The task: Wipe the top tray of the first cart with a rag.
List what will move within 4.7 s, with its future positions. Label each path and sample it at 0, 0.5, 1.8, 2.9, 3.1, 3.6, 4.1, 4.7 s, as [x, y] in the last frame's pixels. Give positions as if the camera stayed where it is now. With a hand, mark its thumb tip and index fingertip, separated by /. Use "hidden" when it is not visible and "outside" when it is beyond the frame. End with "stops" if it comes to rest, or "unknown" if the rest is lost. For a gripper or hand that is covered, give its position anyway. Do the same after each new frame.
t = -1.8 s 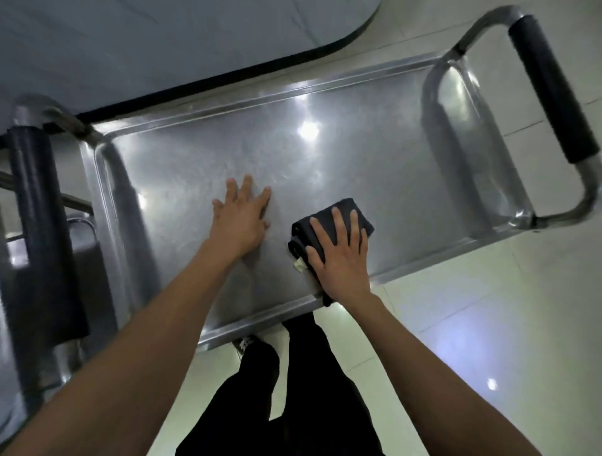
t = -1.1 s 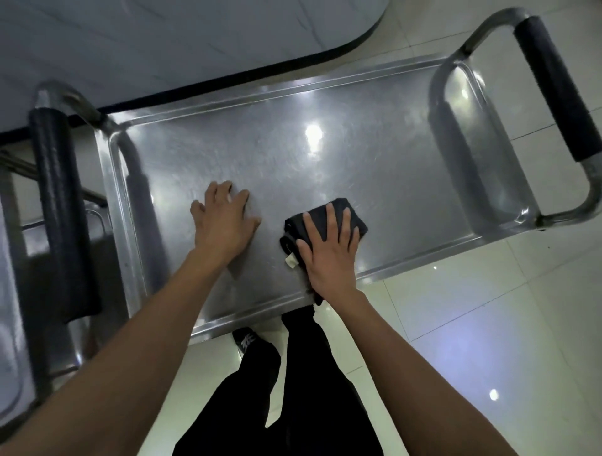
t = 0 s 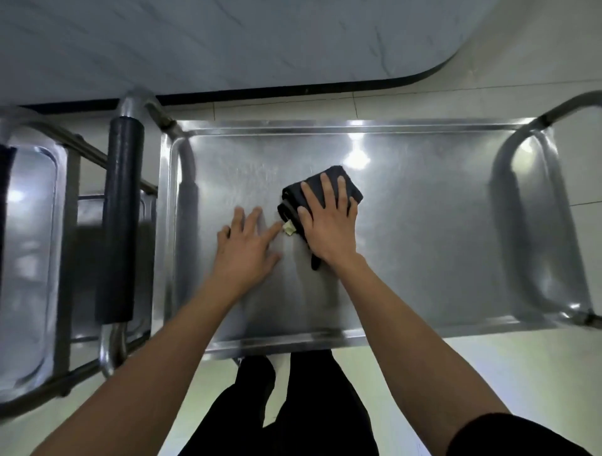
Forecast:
dark folded rag: [320, 200] [313, 332] [273, 134] [268, 339] [263, 318] [245, 163] [211, 166] [197, 352]
left hand: [279, 252]/[277, 219] [244, 279]/[248, 255] [248, 284]/[236, 251] [217, 341]/[221, 316] [213, 316]/[216, 297] [221, 295]/[220, 277] [228, 289]/[221, 275] [230, 418]/[232, 400]
right hand: [304, 208]/[309, 185] [298, 349]/[306, 318] [255, 134]/[261, 117] [259, 353]/[258, 321] [260, 326]/[258, 298] [240, 168]/[241, 149] [209, 173]/[204, 152] [204, 359]/[191, 334]

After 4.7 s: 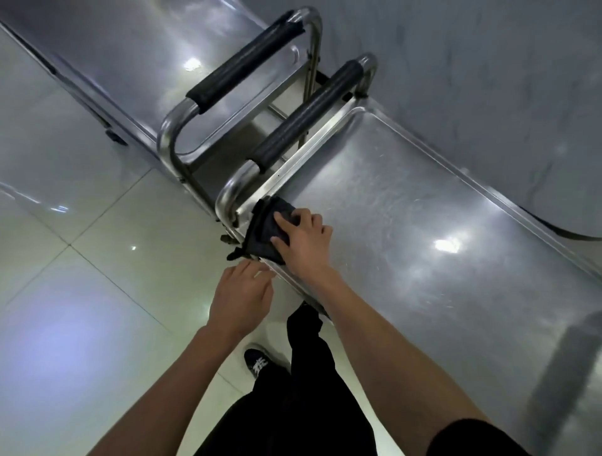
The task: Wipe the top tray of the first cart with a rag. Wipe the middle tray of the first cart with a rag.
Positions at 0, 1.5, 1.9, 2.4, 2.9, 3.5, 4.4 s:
dark folded rag: [275, 229] [345, 286] [335, 308] [307, 400] [280, 360] [320, 280] [317, 275]
left hand: [265, 283]/[270, 278] [279, 262]/[282, 264] [274, 279]/[282, 278] [244, 381]/[261, 364] [216, 336]/[229, 324] [268, 277]/[277, 269] [272, 267]/[275, 266]
right hand: [276, 237]/[280, 216] [320, 289]/[342, 279] [316, 312]/[338, 295] [291, 402]/[317, 379] [268, 361]/[280, 345] [312, 291]/[315, 278] [305, 271]/[319, 258]

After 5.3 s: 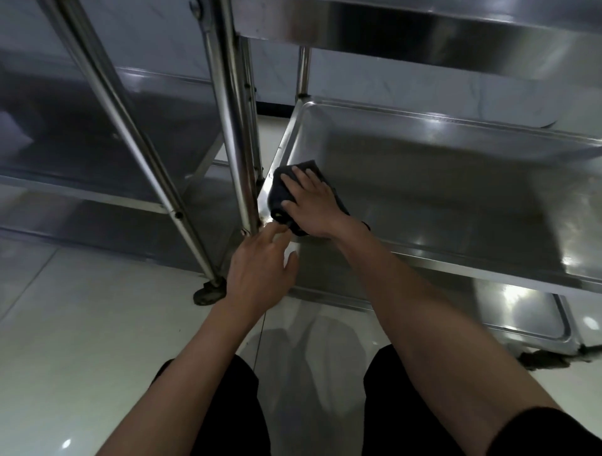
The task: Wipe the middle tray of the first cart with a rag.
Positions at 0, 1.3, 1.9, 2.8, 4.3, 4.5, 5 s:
dark folded rag: [301, 196] [510, 234] [446, 218] [318, 183] [394, 172] [346, 160] [333, 162]
left hand: [291, 252]/[287, 235] [397, 241]/[386, 240] [356, 226]/[349, 224] [307, 233]/[304, 227] [357, 212]/[350, 196] [351, 216]/[344, 197] [354, 224]/[345, 204]
right hand: [284, 202]/[283, 174] [500, 234]/[500, 209] [430, 215]/[434, 192] [304, 181]/[300, 162] [378, 167]/[378, 151] [330, 160]/[328, 144] [319, 164]/[313, 150]

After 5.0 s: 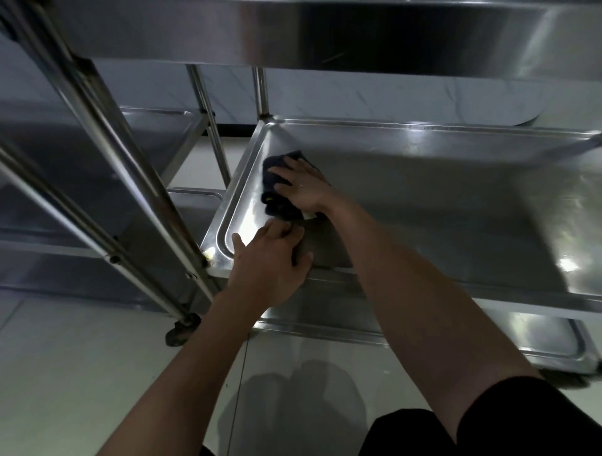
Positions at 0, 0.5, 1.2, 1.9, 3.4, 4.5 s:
dark folded rag: [292, 183] [430, 216] [445, 254] [496, 260] outside outside
left hand: [310, 252]/[301, 230] [375, 255]/[366, 247] [381, 277]/[366, 263] [446, 293]/[432, 300] [529, 279]/[505, 260] [515, 271]/[489, 275]
right hand: [274, 187]/[270, 172] [414, 216]/[411, 206] [426, 253]/[432, 230] [488, 262]/[473, 235] outside outside

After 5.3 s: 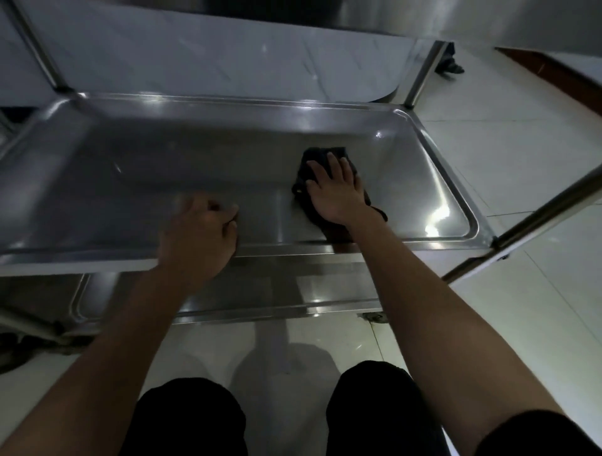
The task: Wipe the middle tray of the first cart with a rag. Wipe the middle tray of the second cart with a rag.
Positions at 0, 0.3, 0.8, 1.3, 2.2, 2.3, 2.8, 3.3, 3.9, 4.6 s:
dark folded rag: [329, 181] [261, 180] [333, 182] [425, 184] [277, 160] [286, 161] [422, 169] [432, 202] [397, 228] [517, 260]
left hand: [233, 224]/[233, 215] [228, 226]/[223, 217] [254, 227]/[256, 215] [298, 224]/[302, 215] [270, 214]/[263, 202] [280, 215]/[265, 200] [302, 223]/[269, 205] [298, 225]/[310, 216] [321, 225]/[315, 225] [370, 262]/[350, 274]
right hand: [310, 180]/[312, 160] [241, 180]/[238, 161] [319, 179]/[317, 160] [414, 178]/[416, 161] [261, 159]/[255, 145] [273, 159]/[267, 143] [411, 163]/[415, 152] [417, 198]/[418, 183] [379, 238]/[387, 217] [513, 274]/[497, 245]

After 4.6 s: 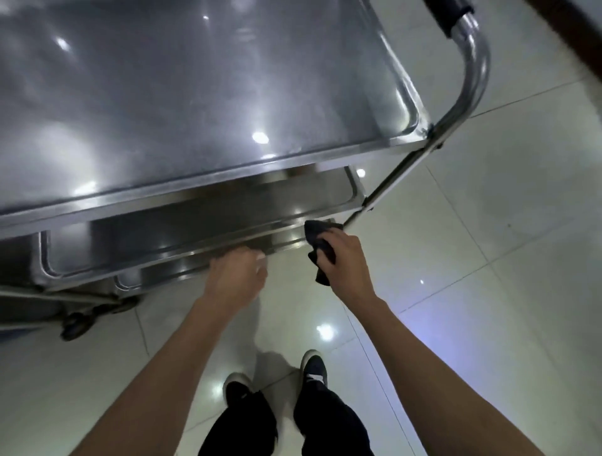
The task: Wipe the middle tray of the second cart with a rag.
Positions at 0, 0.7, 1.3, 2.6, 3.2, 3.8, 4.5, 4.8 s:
dark folded rag: [323, 246] outside outside outside outside outside outside outside
left hand: [263, 264]/[261, 264] [535, 239]/[508, 226] outside outside outside outside outside outside
right hand: [319, 253]/[317, 240] outside outside outside outside outside outside outside

